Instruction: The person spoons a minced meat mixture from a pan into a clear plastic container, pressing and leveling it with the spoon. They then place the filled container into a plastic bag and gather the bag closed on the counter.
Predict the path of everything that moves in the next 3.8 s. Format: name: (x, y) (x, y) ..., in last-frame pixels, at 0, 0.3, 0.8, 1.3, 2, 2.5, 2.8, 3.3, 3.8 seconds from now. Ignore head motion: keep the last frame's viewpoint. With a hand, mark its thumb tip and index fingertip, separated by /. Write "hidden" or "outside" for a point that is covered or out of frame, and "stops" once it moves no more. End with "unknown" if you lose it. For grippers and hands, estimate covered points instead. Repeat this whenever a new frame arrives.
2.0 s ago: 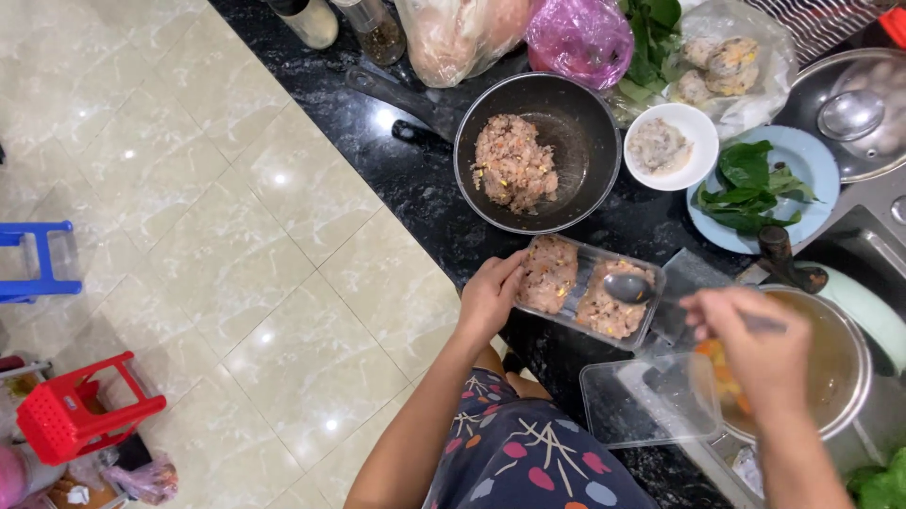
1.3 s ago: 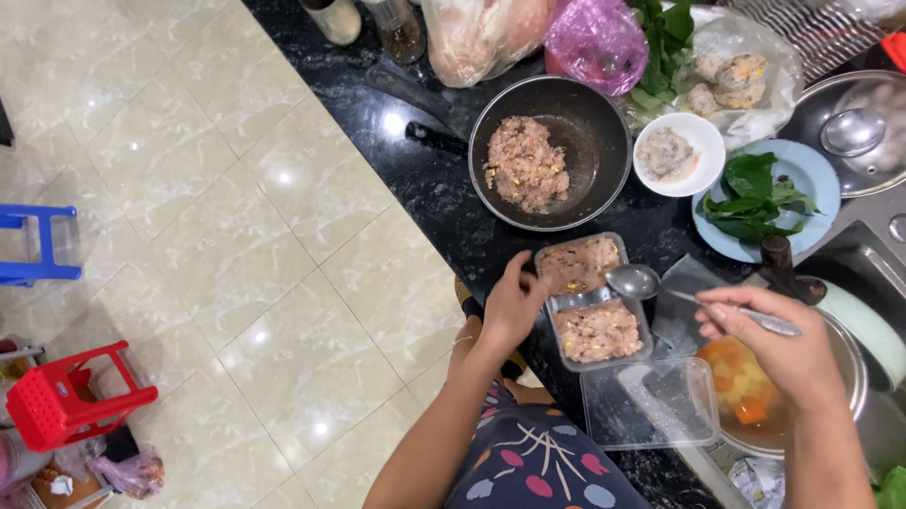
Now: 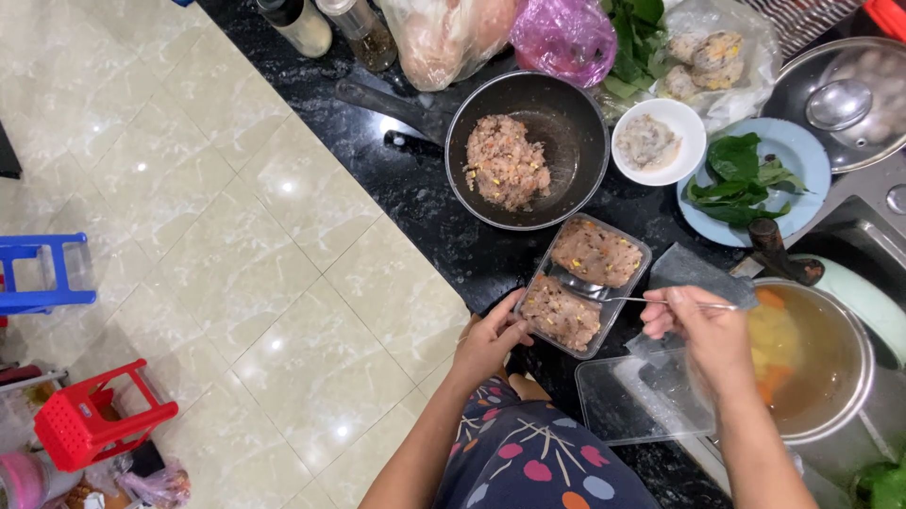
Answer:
metal spoon: (630, 298) (621, 291) (616, 312) (602, 318) (602, 305) (602, 322) (598, 322) (606, 302) (617, 322)
right hand: (669, 296)/(650, 298) (660, 282)/(640, 288) (636, 336)/(623, 318) (607, 347)/(598, 323) (601, 338)/(592, 317) (612, 349)/(601, 324) (604, 347)/(597, 324) (616, 328)/(606, 307) (629, 353)/(620, 331)

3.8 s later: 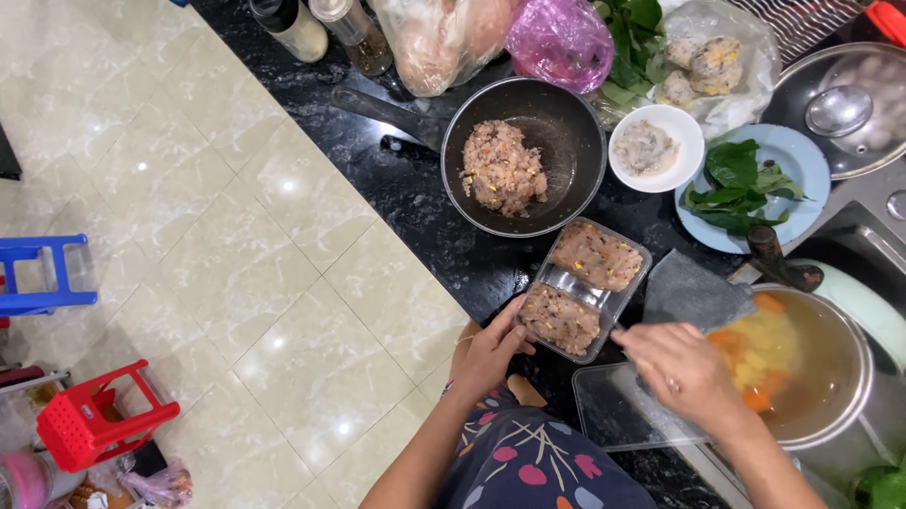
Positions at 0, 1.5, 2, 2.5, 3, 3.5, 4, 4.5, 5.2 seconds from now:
metal spoon: (617, 327) (619, 306) (583, 348) (557, 347) (609, 296) (595, 267) (621, 267) (592, 292) (596, 379)
left hand: (522, 330)/(522, 297) (529, 335)/(514, 299) (534, 329)/(518, 295) (532, 329)/(521, 296) (541, 334)/(514, 296) (538, 331)/(513, 298) (536, 331)/(512, 298) (537, 332)/(513, 297) (528, 304)/(525, 266)
right hand: (630, 357)/(621, 336) (632, 314)/(630, 310) (592, 372)/(591, 352) (560, 386)/(557, 362) (638, 304)/(624, 294) (591, 251)/(621, 272) (629, 260)/(621, 277) (613, 303)/(600, 294) (596, 422)/(600, 397)

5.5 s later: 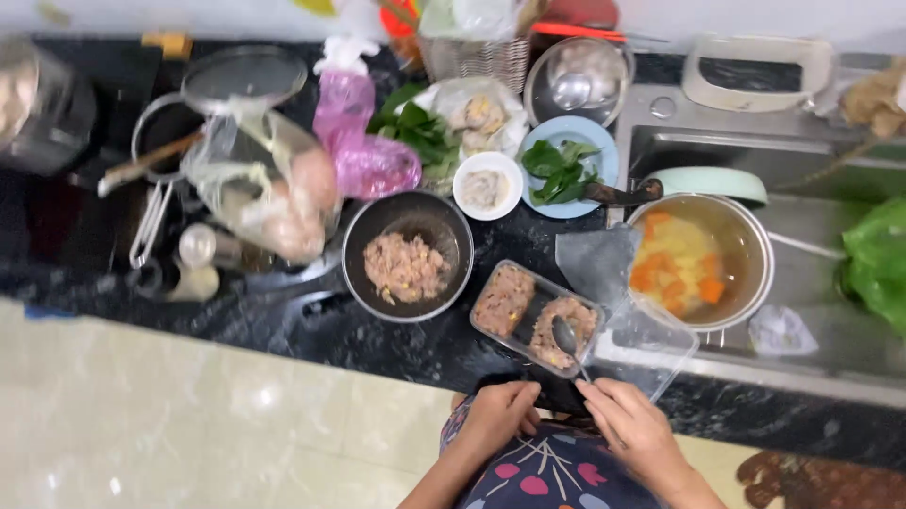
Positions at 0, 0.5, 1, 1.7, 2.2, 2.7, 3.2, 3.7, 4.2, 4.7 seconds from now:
metal spoon: (582, 369) (589, 352) (577, 345) (572, 370) (577, 363) (579, 375) (630, 364) (607, 326) (508, 285) (517, 277)
clear plastic container of minced meat: (537, 318) (551, 311) (543, 310) (542, 319) (542, 317) (543, 317) (532, 316) (532, 316) (513, 317) (513, 312)
left hand: (534, 385)/(538, 385) (503, 346)/(516, 334) (507, 352)/(517, 350) (505, 357)/(518, 354) (507, 355)/(517, 354) (510, 355)/(517, 352) (492, 366)/(495, 360) (506, 393)/(505, 382) (519, 364)/(489, 344) (515, 353)/(481, 341)
right hand: (590, 403)/(585, 379) (582, 390)/(585, 366) (568, 370)/(576, 352) (556, 394)/(568, 372) (563, 394)/(575, 373) (565, 404)/(576, 381) (656, 397)/(653, 376) (616, 323)/(614, 327) (491, 268)/(513, 275) (501, 268)/(526, 272)

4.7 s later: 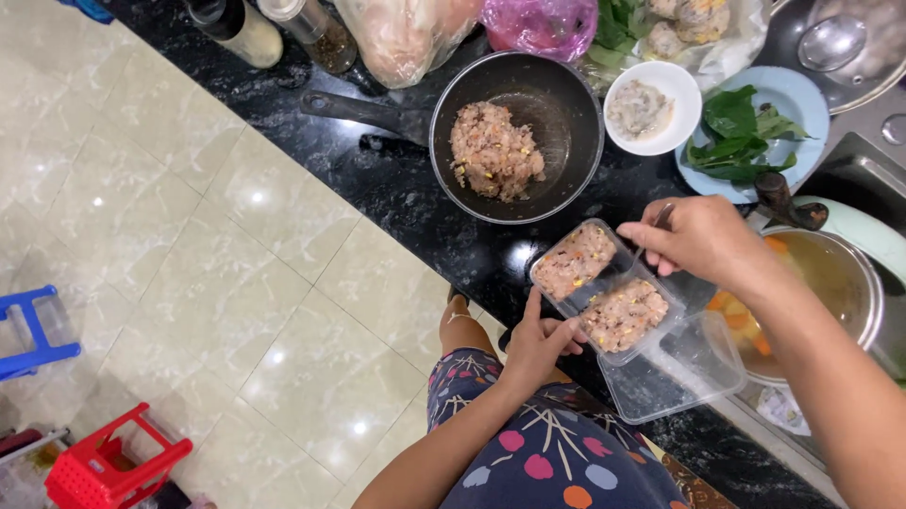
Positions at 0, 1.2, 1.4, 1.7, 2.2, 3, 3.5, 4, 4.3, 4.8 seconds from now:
metal spoon: (633, 256) (651, 295) (619, 277) (619, 278) (664, 302) (773, 346) (525, 199) (491, 151) (480, 134) (461, 149)
left hand: (572, 324)/(535, 288) (556, 302)/(545, 256) (555, 301)/(544, 256) (555, 301)/(545, 259) (547, 298)/(543, 270) (474, 274)/(484, 266) (364, 136)/(372, 86) (354, 165)/(376, 140) (358, 158)/(382, 146) (361, 150)/(384, 138)
right hand: (623, 237)/(644, 254) (669, 288)/(660, 289) (618, 255)/(618, 267) (633, 261)/(634, 280) (697, 329)/(683, 310) (843, 386)/(812, 373) (540, 229)/(535, 212) (488, 172)/(499, 153) (452, 161)/(462, 151) (441, 171)/(449, 160)

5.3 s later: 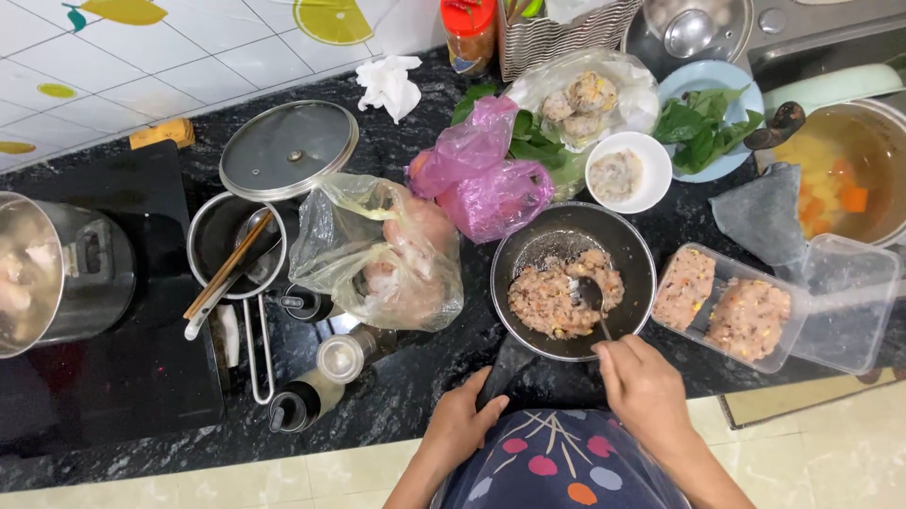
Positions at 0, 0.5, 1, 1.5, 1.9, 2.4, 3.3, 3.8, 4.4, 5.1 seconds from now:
metal spoon: (603, 325) (607, 345) (613, 324) (576, 304) (634, 324) (623, 331) (633, 354) (589, 344) (583, 350) (583, 350)
clear plastic lid: (841, 303) (841, 303) (841, 303) (841, 303) (841, 303) (841, 303) (841, 303) (841, 303) (833, 317) (817, 296)
left hand: (505, 402)/(495, 372) (505, 403)/(493, 373) (504, 402)/(496, 368) (501, 397)/(493, 364) (498, 393)/(495, 363) (497, 395)/(491, 362) (498, 400)/(494, 365) (491, 387)/(478, 353) (763, 462)/(770, 438) (686, 376)/(654, 348)
right hand: (599, 352)/(605, 355) (607, 370)/(613, 367) (619, 360)/(614, 331) (595, 345)/(588, 321) (635, 377)/(635, 349) (646, 358)/(643, 344) (678, 367)/(657, 358) (603, 419)/(613, 364) (887, 388)/(868, 392) unknown

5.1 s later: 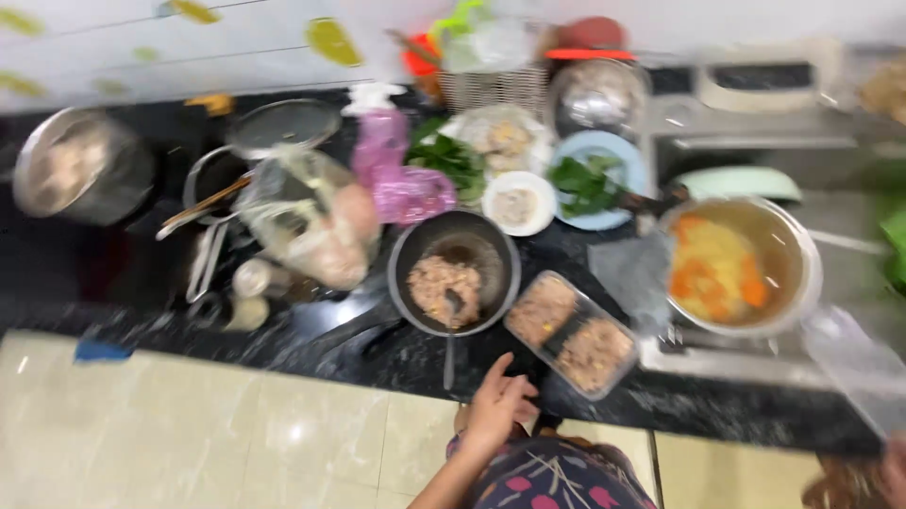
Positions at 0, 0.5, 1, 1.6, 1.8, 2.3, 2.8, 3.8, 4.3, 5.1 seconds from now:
clear plastic container of minced meat: (571, 335) (570, 333) (572, 325) (567, 330) (565, 329) (570, 331) (563, 326) (464, 316) stops
clear plastic lid: (654, 338) (616, 303) (563, 322) (565, 327) (564, 326) (569, 328) (562, 323) (462, 316) stops
translucent plastic bag of raw meat: (309, 216) (309, 216) (309, 216) (309, 216) (309, 216) (309, 216) (309, 216) (309, 216) (308, 225) (229, 202)
left hand: (522, 378)/(513, 355) (534, 345)/(511, 314) (528, 328)/(522, 307) (528, 332)/(513, 309) (525, 331)/(520, 313) (529, 330)/(521, 311) (578, 379)/(507, 322) (253, 308)/(237, 288) (269, 253)/(272, 250) (125, 163)/(145, 149)

